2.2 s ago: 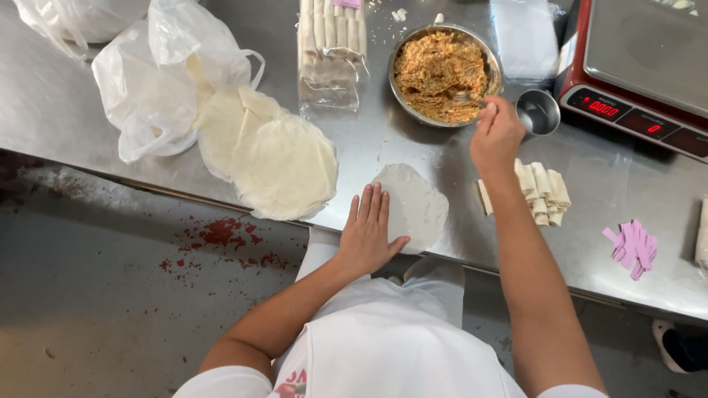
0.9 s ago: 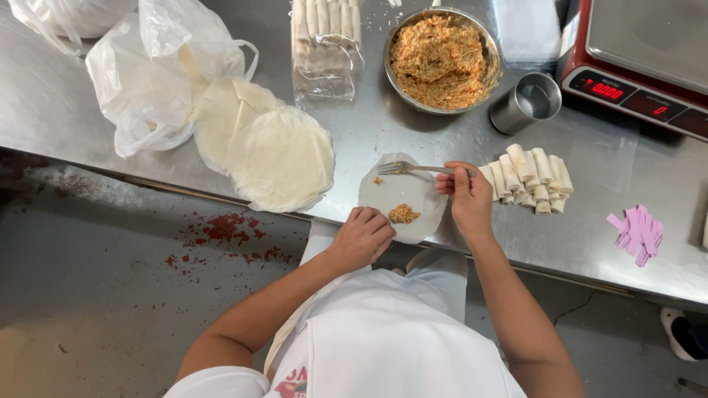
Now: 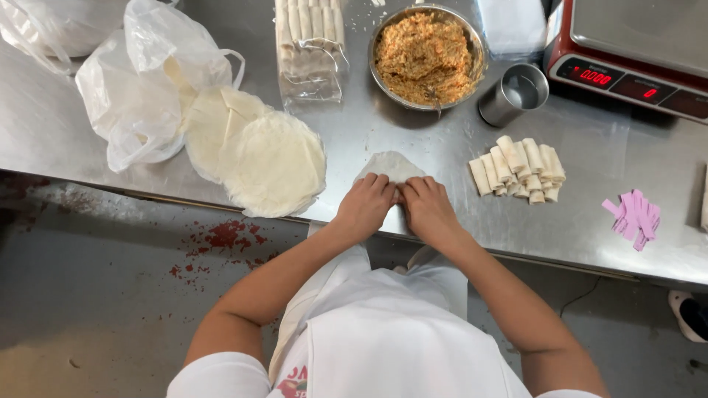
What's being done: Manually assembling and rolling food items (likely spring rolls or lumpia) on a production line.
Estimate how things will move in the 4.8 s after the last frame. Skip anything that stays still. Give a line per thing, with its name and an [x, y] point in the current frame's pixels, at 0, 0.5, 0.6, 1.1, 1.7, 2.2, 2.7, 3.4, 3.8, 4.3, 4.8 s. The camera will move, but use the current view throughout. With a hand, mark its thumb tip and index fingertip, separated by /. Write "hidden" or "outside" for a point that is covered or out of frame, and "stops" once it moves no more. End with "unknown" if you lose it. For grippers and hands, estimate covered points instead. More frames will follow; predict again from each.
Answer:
thin spring roll wrapper: [394, 177] [398, 184] [397, 186] [396, 183] [395, 183] [396, 179] [396, 182] [396, 173] [396, 166] [395, 155] [398, 217]
left hand: [391, 200]/[388, 191] [370, 191]/[363, 189] [364, 196]/[364, 190] [363, 195]/[368, 190] [393, 208]/[392, 197] [389, 184]/[391, 179] [390, 196]/[390, 193] [385, 174]/[386, 172] [384, 171]/[387, 164] [384, 160]/[386, 154] [391, 223]/[392, 214]
right hand: [404, 199]/[403, 194] [423, 194]/[439, 202] [428, 202]/[426, 199] [426, 194]/[426, 190] [401, 206]/[404, 198] [410, 185]/[412, 184] [408, 199]/[405, 199] [409, 178]/[409, 176] [400, 173]/[406, 169] [403, 166]/[402, 151] [406, 223]/[403, 211]

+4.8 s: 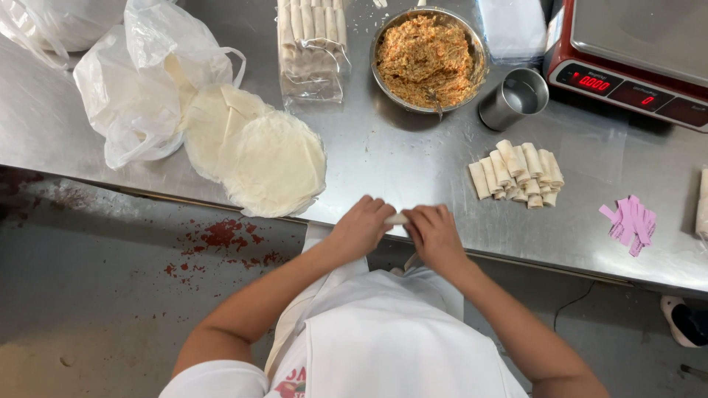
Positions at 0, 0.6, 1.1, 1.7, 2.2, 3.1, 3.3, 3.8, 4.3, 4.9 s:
thin spring roll wrapper: [397, 219] [398, 215] [414, 216] [474, 173] hidden hidden hidden hidden hidden hidden
thin spring roll wrapper: hidden hidden hidden [273, 161] [279, 162] [386, 233] [420, 180] [397, 202] [397, 200] [397, 213]
left hand: [390, 225]/[391, 216] [386, 222]/[393, 211] [401, 218]/[395, 203] [315, 195]/[308, 179] [274, 150]/[273, 153] [369, 203]/[365, 196] [387, 178]/[386, 168] [387, 248]/[395, 234] [417, 237]/[426, 227] [400, 265]/[417, 234]
right hand: [406, 225]/[402, 213] [394, 233]/[414, 201] [407, 220]/[416, 205] [462, 162]/[463, 155] [304, 231]/[300, 195] [408, 192]/[409, 191] [452, 170]/[450, 168] [491, 123]/[510, 102] [427, 174]/[422, 165] [417, 139]/[443, 131]

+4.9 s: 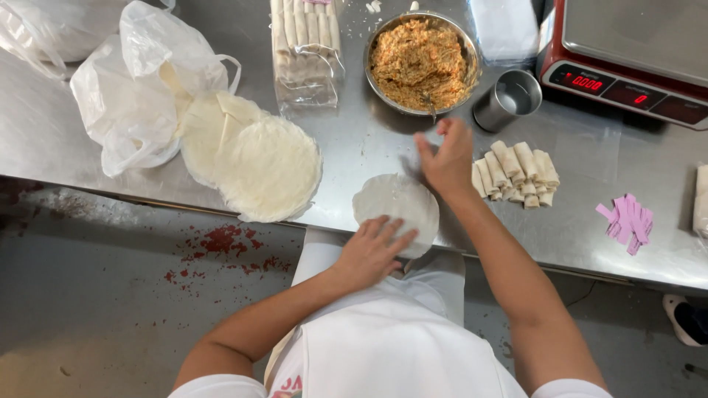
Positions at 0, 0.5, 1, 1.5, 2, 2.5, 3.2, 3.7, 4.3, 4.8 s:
metal fork: [430, 106] [467, 63] [450, 92] [460, 195] [411, 111] stops
thin spring roll wrapper: [396, 212] [398, 207] [398, 208] [397, 207] [395, 189] [399, 202] [394, 200] [395, 195] [396, 188] [395, 184]
left hand: [400, 264]/[416, 233] [378, 232]/[391, 221] [383, 235]/[388, 223] [389, 237]/[386, 233] [396, 217]/[393, 207] [379, 210]/[372, 206] [373, 216]/[379, 211] [389, 222]/[392, 212] [386, 211]/[391, 204] [389, 179]/[393, 180]
right hand: [415, 137]/[440, 128] [484, 69]/[481, 65] [469, 85]/[457, 89] [482, 178]/[477, 183] [401, 215]/[405, 205] [424, 214]/[440, 222] [411, 216]/[411, 207] [398, 224]/[398, 212] [401, 211]/[401, 203] [406, 179]/[413, 178]

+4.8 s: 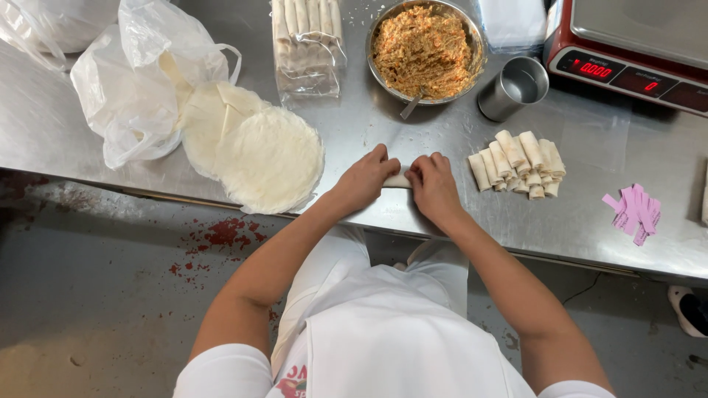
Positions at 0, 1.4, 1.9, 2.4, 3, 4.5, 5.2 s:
thin spring roll wrapper: [397, 179] [402, 209] [412, 207] [547, 154] [543, 153] stops
left hand: [390, 174]/[395, 174] [393, 206]/[390, 195] [406, 214]/[402, 191] [363, 229]/[371, 220] [358, 226]/[365, 222] [277, 197]/[277, 197] [277, 195]/[272, 204]
right hand: [408, 174]/[414, 173] [414, 204]/[416, 202] [411, 212]/[419, 200] [542, 144]/[550, 151] [551, 141]/[547, 156] [311, 218]/[301, 203] [306, 218]/[283, 199]

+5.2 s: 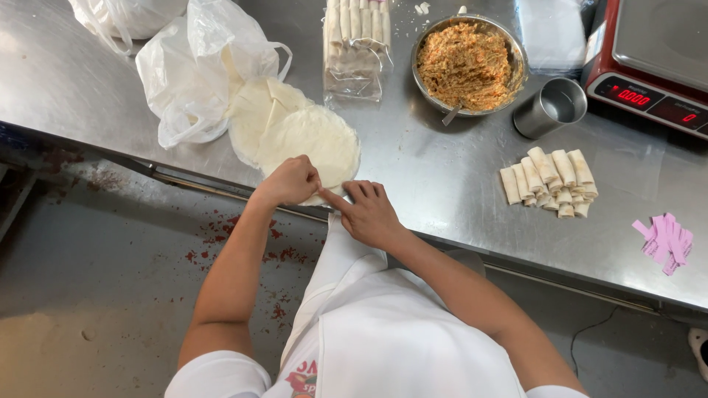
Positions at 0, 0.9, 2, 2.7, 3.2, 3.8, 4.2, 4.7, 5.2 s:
metal fork: [454, 112] [454, 112] [454, 112] [454, 112] [472, 80] [486, 64] [471, 103] [480, 208] [472, 171]
thin spring roll wrapper: [311, 151] [240, 50] [429, 194] stops
left hand: [317, 186]/[310, 195] [206, 22]/[216, 22] [400, 222]/[408, 227] [427, 226]/[406, 187] [427, 228]/[406, 187] [425, 228]/[405, 186] [426, 229]/[406, 187] [413, 230]/[406, 228] [417, 231]/[416, 227]
right hand: [342, 210]/[323, 190] [345, 210]/[325, 193] [528, 126]/[546, 107] [426, 128]/[455, 108] [462, 94]/[466, 91] [506, 72]/[499, 66] [488, 107]/[477, 100] [507, 195]/[496, 202] [498, 180]/[485, 170]

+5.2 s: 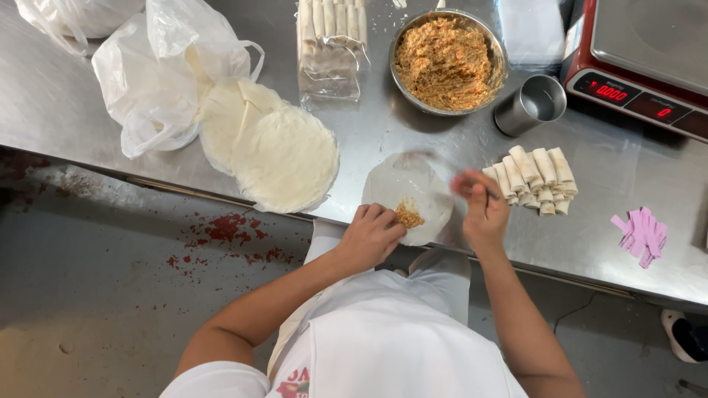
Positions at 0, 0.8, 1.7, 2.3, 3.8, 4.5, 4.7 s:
metal fork: [454, 174] [446, 115] stops
thin spring roll wrapper: [407, 198] [408, 191] [410, 183] [410, 182] [413, 157] [415, 221] [418, 214]
left hand: [400, 236]/[399, 232] [390, 206]/[388, 200] [394, 199]/[401, 197] [400, 204]/[402, 194] [405, 153]/[405, 150] [411, 228]/[407, 212] [405, 221]/[409, 201]
right hand: [480, 184]/[467, 173] [426, 217]/[435, 215] [421, 198]/[422, 192] [420, 208]/[424, 200] [419, 152]/[424, 150] [426, 224]/[428, 216] [435, 210]/[430, 200]

